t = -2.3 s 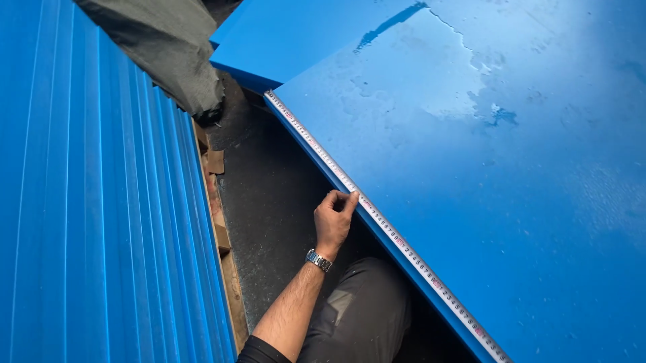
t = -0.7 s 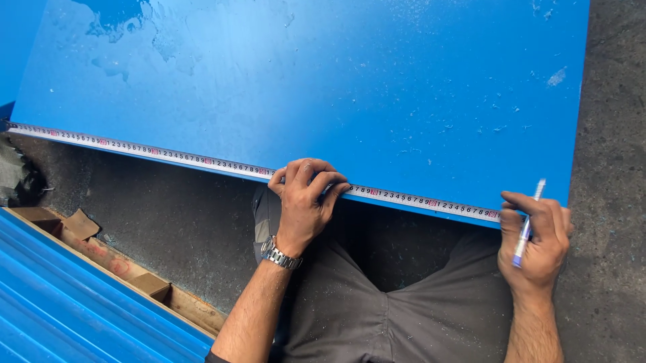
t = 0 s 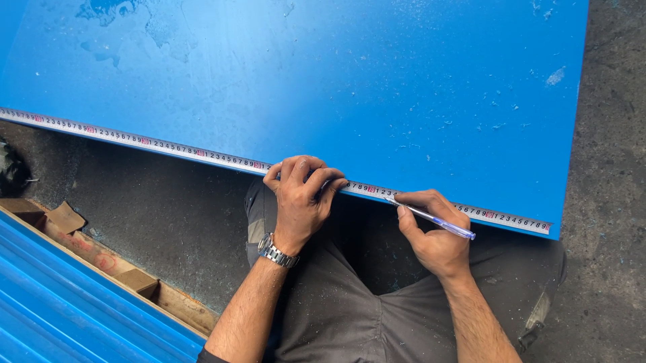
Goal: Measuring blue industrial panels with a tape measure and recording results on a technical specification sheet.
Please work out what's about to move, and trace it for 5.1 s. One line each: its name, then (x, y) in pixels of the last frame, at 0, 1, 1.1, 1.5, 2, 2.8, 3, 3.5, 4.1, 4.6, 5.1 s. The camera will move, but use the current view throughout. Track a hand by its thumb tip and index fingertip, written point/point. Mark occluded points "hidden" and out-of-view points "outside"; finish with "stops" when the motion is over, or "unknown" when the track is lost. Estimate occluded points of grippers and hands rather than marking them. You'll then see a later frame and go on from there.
white measuring tape strip: (256, 165) (257, 163) (257, 163) (256, 164) (255, 165) (257, 165) (257, 165) (259, 166) (265, 166) (252, 169) (280, 202)
blue and clear ballpoint pen: (432, 219) (428, 219) (429, 219) (429, 218) (429, 218) (429, 217) (429, 220) (432, 227) (571, 280) (543, 239) (563, 278)
left hand: (346, 177)/(340, 176) (347, 177)/(341, 175) (346, 177)/(341, 175) (347, 177)/(341, 176) (347, 177)/(341, 175) (346, 178)/(342, 176) (346, 177)/(341, 176) (347, 178)/(342, 176) (349, 182)/(345, 178) (342, 180)/(336, 177) (257, 198)/(248, 195)
right hand: (398, 207)/(398, 199) (399, 208)/(394, 203) (399, 208)/(393, 203) (399, 208)/(393, 204) (399, 207)/(394, 202) (399, 207)/(394, 202) (398, 208)/(394, 205) (401, 219)/(396, 216) (559, 252)/(562, 242) (516, 225)/(528, 222) (526, 256)/(529, 253)

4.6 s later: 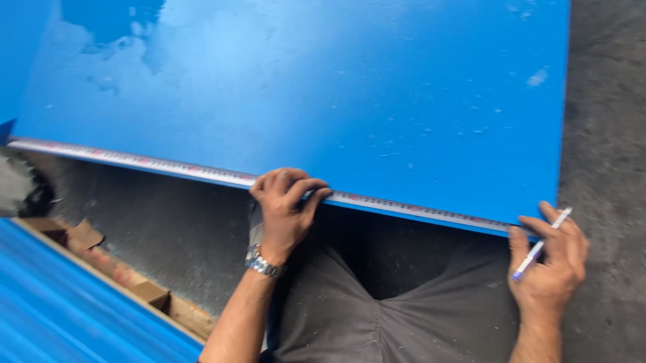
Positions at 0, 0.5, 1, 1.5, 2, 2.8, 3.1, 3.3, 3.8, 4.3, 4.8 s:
white measuring tape strip: (245, 182) (272, 213) (275, 205) (195, 224) (114, 244) (289, 207) (268, 181) (262, 181) (254, 187) (260, 185) (259, 185)
blue and clear ballpoint pen: (541, 244) (563, 285) (566, 296) (508, 303) (586, 304) (607, 283) (599, 277) (583, 260) (578, 255) (584, 254) (584, 260)
left hand: (330, 190)/(325, 187) (249, 210)/(242, 207) (212, 199)/(231, 194) (137, 205)/(144, 185) (184, 97)/(240, 69) (300, 213)/(292, 210) (276, 191)/(266, 179) (270, 187)/(255, 175) (277, 194)/(264, 180) (340, 198)/(330, 194) (337, 192)/(332, 192)
right hand: (513, 230)/(524, 226) (524, 262)/(527, 259) (526, 293)/(525, 285) (468, 300)/(466, 288) (539, 285)/(547, 264) (594, 251)/(620, 243) (570, 245)/(590, 242) (552, 230)/(576, 230) (547, 225)/(563, 231) (555, 225)/(570, 229) (565, 226)/(573, 242)

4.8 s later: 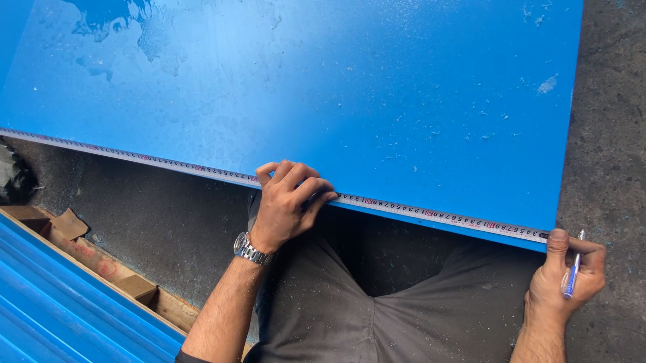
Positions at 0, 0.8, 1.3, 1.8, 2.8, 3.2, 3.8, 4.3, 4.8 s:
blue and clear ballpoint pen: (574, 265) (577, 267) (576, 265) (577, 266) (564, 267) (487, 279) (578, 276) (568, 274) (568, 273)
right hand: (557, 230)/(564, 247) (558, 234)/(564, 245) (563, 235)/(563, 246) (564, 236)/(564, 245) (548, 238)/(550, 239) (466, 251)/(472, 244) (567, 248)/(570, 244) (554, 244)/(558, 242) (563, 241)/(563, 255)

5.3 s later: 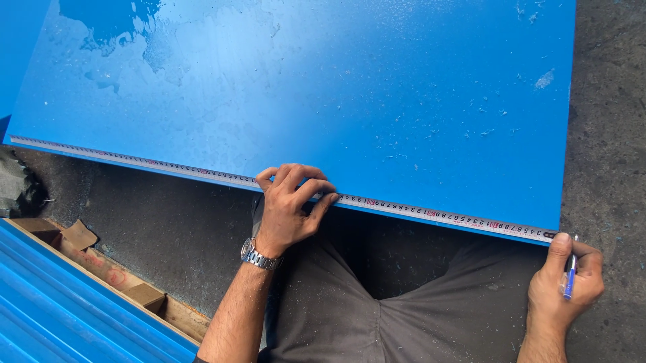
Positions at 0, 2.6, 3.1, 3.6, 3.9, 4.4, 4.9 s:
white measuring tape strip: (258, 184) hidden hidden outside outside hidden hidden
blue and clear ballpoint pen: (571, 268) hidden hidden hidden hidden hidden outside

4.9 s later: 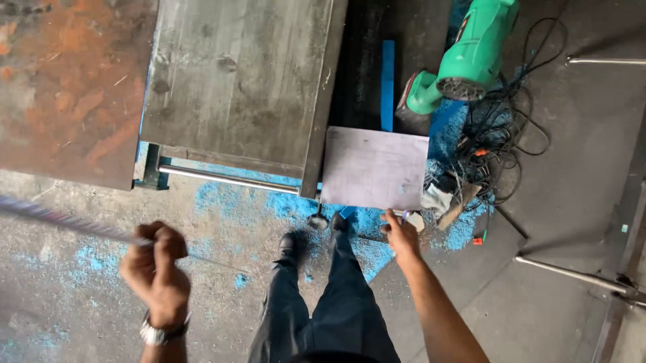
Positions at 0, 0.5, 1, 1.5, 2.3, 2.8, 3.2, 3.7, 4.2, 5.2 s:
white measuring tape strip: (111, 233) (152, 201) (241, 120) (133, 158) outside outside outside outside outside outside
blue and clear ballpoint pen: (400, 213) (405, 227) (394, 270) (461, 255) (457, 256) (383, 249) (432, 244) (448, 233) (460, 240) (469, 238)
printed specification sheet: (374, 168) (377, 182) (328, 219) (303, 246) (282, 259) (268, 251) (274, 251) (268, 262) (281, 261) (286, 260)
left hand: (166, 237)/(174, 242) (220, 217)/(236, 227) (256, 243)/(258, 240) (206, 253)/(212, 269) (154, 280)/(170, 274) (156, 281)/(170, 276) (154, 282)/(171, 274) (147, 288)/(165, 284) (138, 295)/(158, 289) (142, 294)/(159, 283)
right hand: (389, 213)/(381, 219) (394, 217)/(399, 216) (372, 264)/(377, 265) (421, 248)/(419, 240) (412, 248)/(413, 244) (336, 266)/(382, 219) (406, 221)/(405, 225) (437, 224)/(428, 216) (417, 235)/(415, 229) (429, 237)/(426, 232)

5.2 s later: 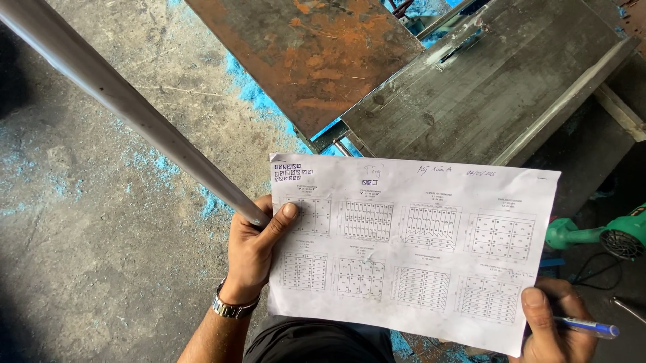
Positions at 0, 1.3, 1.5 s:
white measuring tape strip: (131, 111) (131, 127) (130, 128)

